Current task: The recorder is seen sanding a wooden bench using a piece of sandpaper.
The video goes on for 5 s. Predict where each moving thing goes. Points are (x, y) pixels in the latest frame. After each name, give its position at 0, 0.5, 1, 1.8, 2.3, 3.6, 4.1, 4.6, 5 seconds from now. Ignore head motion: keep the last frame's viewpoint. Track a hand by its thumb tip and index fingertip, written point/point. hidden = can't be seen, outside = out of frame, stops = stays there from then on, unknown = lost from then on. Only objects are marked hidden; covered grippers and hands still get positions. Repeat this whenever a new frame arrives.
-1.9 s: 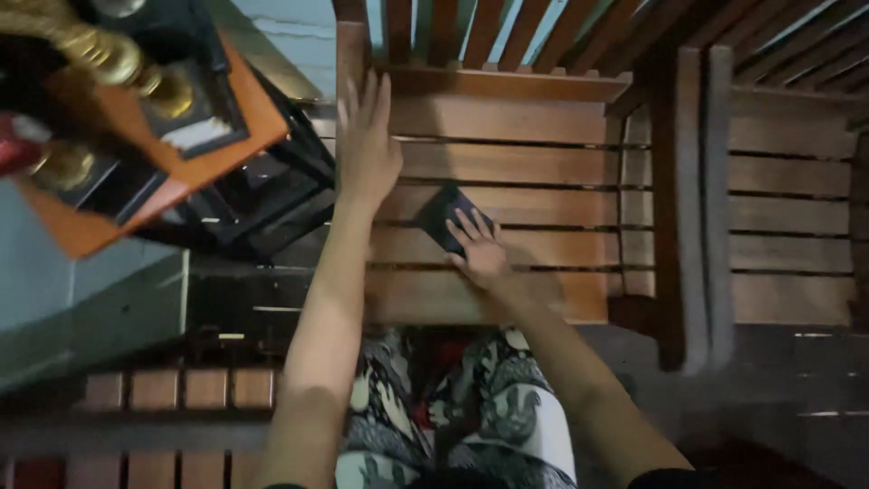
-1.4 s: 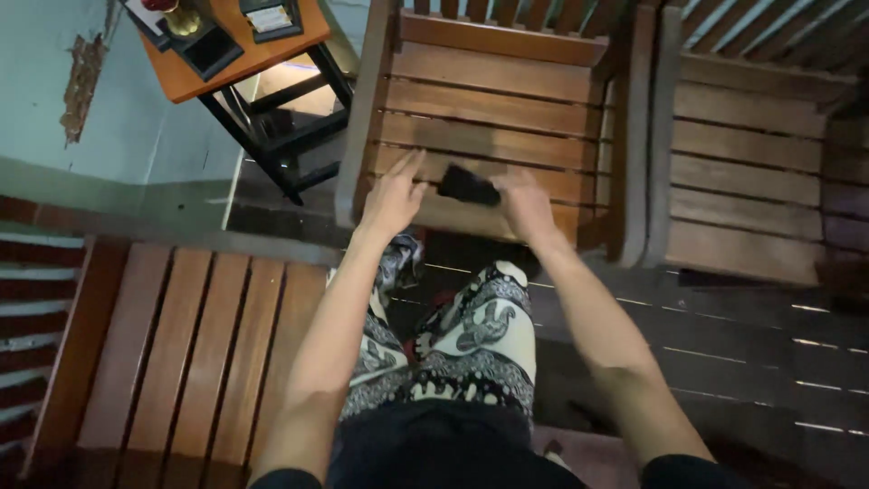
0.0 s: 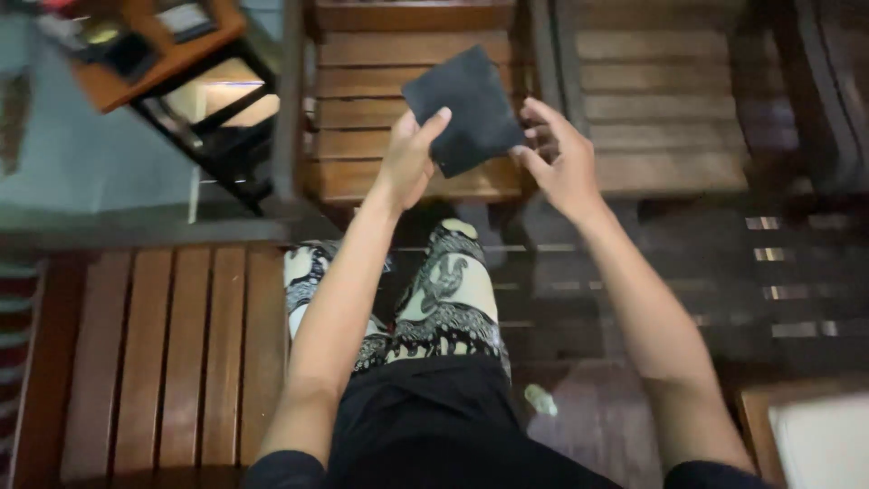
black square sandpaper sheet: (464, 111) (630, 227) (627, 263) (415, 57) (411, 34) outside outside outside outside
small white spray bottle: (540, 399) (540, 399) (559, 385) (595, 16) (588, 14) outside stops
left hand: (446, 113)/(455, 91) (625, 223)/(634, 216) (632, 257)/(638, 253) (409, 47)/(417, 50) (400, 24)/(407, 30) outside outside outside outside
right hand: (520, 147)/(533, 96) (686, 276)/(695, 253) (588, 386)/(590, 370) outside (587, 13)/outside outside outside outside outside

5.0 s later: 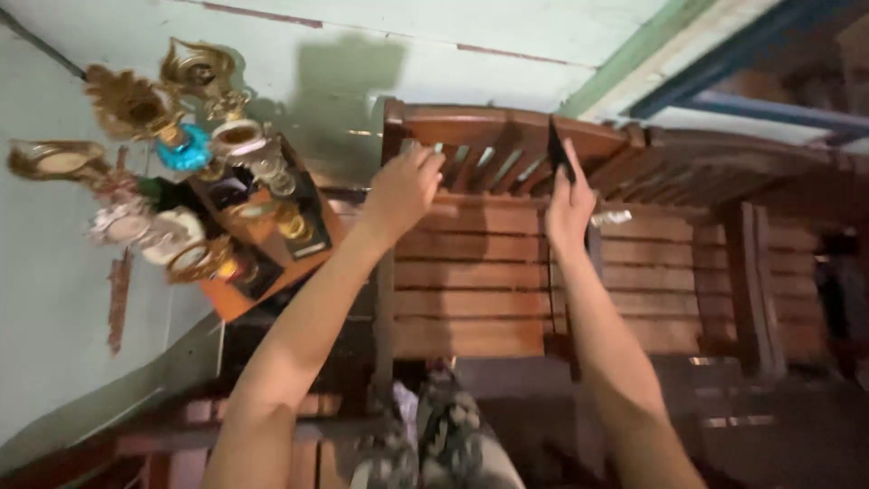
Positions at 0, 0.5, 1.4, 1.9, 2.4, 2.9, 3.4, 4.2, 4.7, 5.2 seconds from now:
black square sandpaper sheet: (558, 152) (452, 84) (448, 117) (423, 121) (413, 144) (397, 127) (435, 128) (420, 143) (411, 170) (410, 150)
left hand: (440, 178)/(439, 162) (398, 114)/(402, 64) (373, 249)/(365, 221) (376, 252)/(370, 222) (376, 243)/(369, 211) (357, 222)/(351, 197) (354, 224)/(349, 194) (364, 214)/(351, 191) (370, 211)/(356, 188) (373, 211)/(357, 187)
right hand: (563, 171)/(564, 150) (438, 132)/(442, 87) (457, 125)/(424, 120) (434, 132)/(412, 116) (427, 156)/(400, 139) (404, 135)/(395, 119) (435, 137)/(427, 117) (431, 141)/(418, 123) (417, 178)/(395, 163) unknown

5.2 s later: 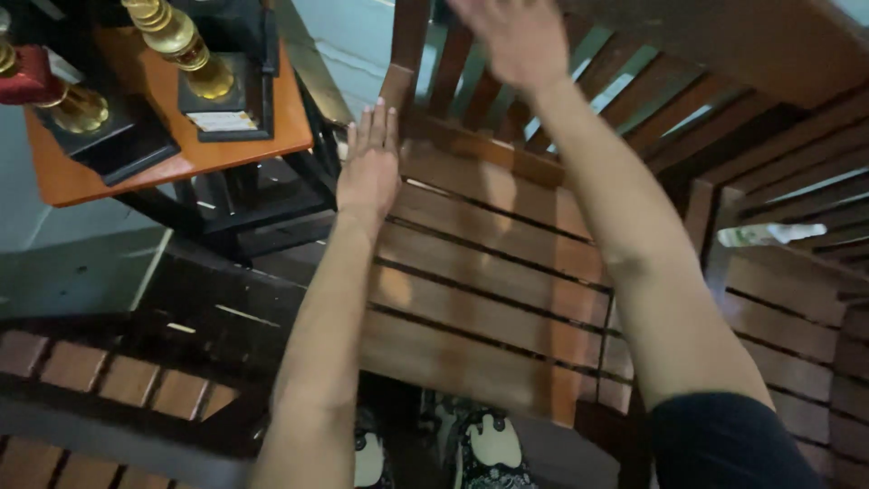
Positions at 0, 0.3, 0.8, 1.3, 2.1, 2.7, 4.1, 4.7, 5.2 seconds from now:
black square sandpaper sheet: (481, 61) (486, 37) (491, 36) (495, 35) (544, 162) (489, 148) (614, 175) (496, 168) (564, 198)
left hand: (405, 147)/(388, 106) (389, 149)/(387, 105) (393, 147)/(386, 105) (383, 154)/(397, 113) (378, 160)/(392, 117) (382, 156)/(393, 117) (376, 170)/(391, 108) (373, 166)/(403, 114) (387, 158)/(416, 112)

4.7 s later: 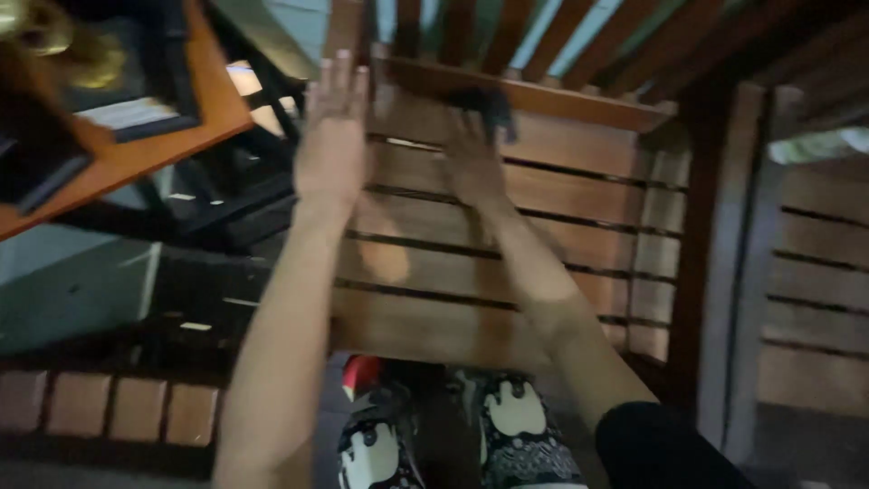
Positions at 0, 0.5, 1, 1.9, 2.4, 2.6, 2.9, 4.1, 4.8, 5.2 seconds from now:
black square sandpaper sheet: (482, 111) (563, 137) (436, 139) (368, 170) (598, 190) (460, 137) (373, 220) (479, 248) (382, 272) (501, 304)
left hand: (336, 128)/(360, 60) (350, 117)/(376, 56) (347, 127)/(369, 56) (339, 122)/(344, 56) (329, 244)/(319, 190) (296, 304)/(255, 264) (306, 295)/(266, 254) (314, 297)/(296, 254) (331, 290)/(326, 259) (354, 283)/(348, 251)
right hand: (443, 156)/(451, 120) (543, 138)/(562, 130) (421, 163)/(424, 124) (353, 194)/(351, 165) (565, 190)/(587, 166) (428, 169)/(437, 134) (372, 238)/(368, 205) (461, 284)/(457, 255) (368, 313)/(362, 275) (512, 321)/(507, 276)

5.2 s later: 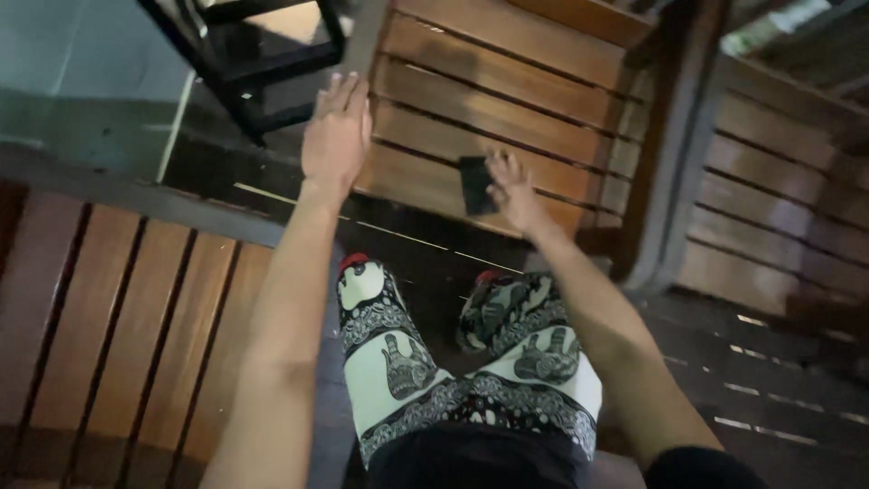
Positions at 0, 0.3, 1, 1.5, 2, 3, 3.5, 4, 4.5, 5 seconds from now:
black square sandpaper sheet: (481, 185) (498, 173) (503, 183) (484, 161) (417, 162) (496, 162) (385, 162) (537, 80) (508, 190) (518, 171)
left hand: (361, 101)/(359, 76) (488, 178)/(486, 146) (509, 206)/(517, 181) (496, 181)/(499, 156) (438, 181)/(437, 152) (512, 184)/(517, 153) (411, 179)/(403, 149) (557, 104)/(545, 73) (510, 202)/(516, 179) (362, 106)/(358, 71)
right hand: (488, 200)/(488, 160) (659, 167)/(691, 132) (658, 160)/(697, 128) (625, 139)/(666, 104) (645, 150)/(684, 120) (650, 158)/(689, 123) (643, 151)/(681, 119) (645, 155)/(684, 123) (641, 155)/(678, 123) (488, 187)/(506, 150)

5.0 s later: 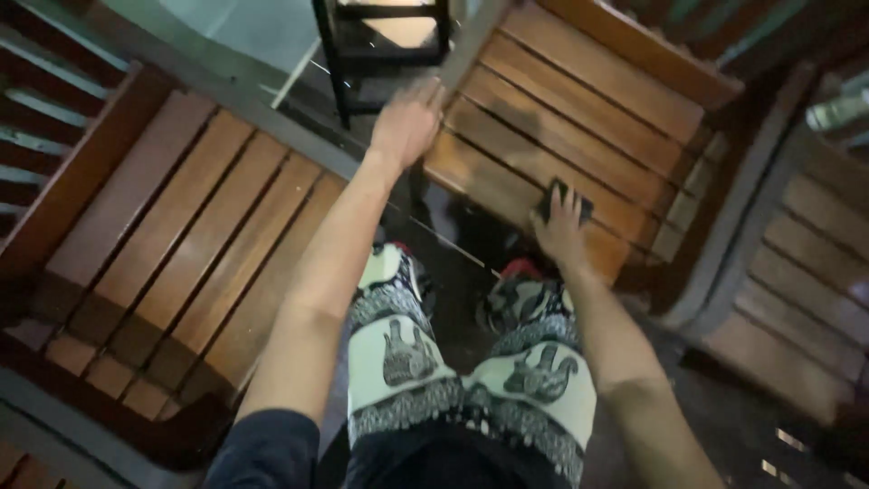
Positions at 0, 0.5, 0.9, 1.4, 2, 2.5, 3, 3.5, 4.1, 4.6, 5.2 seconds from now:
black square sandpaper sheet: (565, 205) (498, 119) (444, 49) (618, 148) (591, 144) (484, 105) (401, 63) (479, 63) (626, 127) (677, 160) (631, 168)
small white spray bottle: (839, 111) (839, 111) (839, 111) (839, 111) (813, 92) (593, 124) (484, 81) (558, 117) (728, 162) (820, 226) (717, 250)
left hand: (435, 115)/(439, 84) (386, 89)/(386, 62) (373, 94)/(375, 64) (601, 131)/(600, 117) (574, 133)/(593, 125) (455, 79)/(496, 72) (349, 20)/(420, 11) (415, 9)/(493, 4) (588, 57)/(666, 81) (644, 100)/(710, 121) (612, 134)/(643, 147)
right hand: (532, 215)/(557, 184) (513, 104)/(502, 97) (456, 13)/(448, 12) (683, 106)/(681, 97) (789, 91)/(808, 93) (586, 129)/(637, 57) (461, 99)/(476, 13) (533, 131)/(558, 46) (683, 171)/(750, 97) (788, 219)/outside (707, 252)/(728, 241)

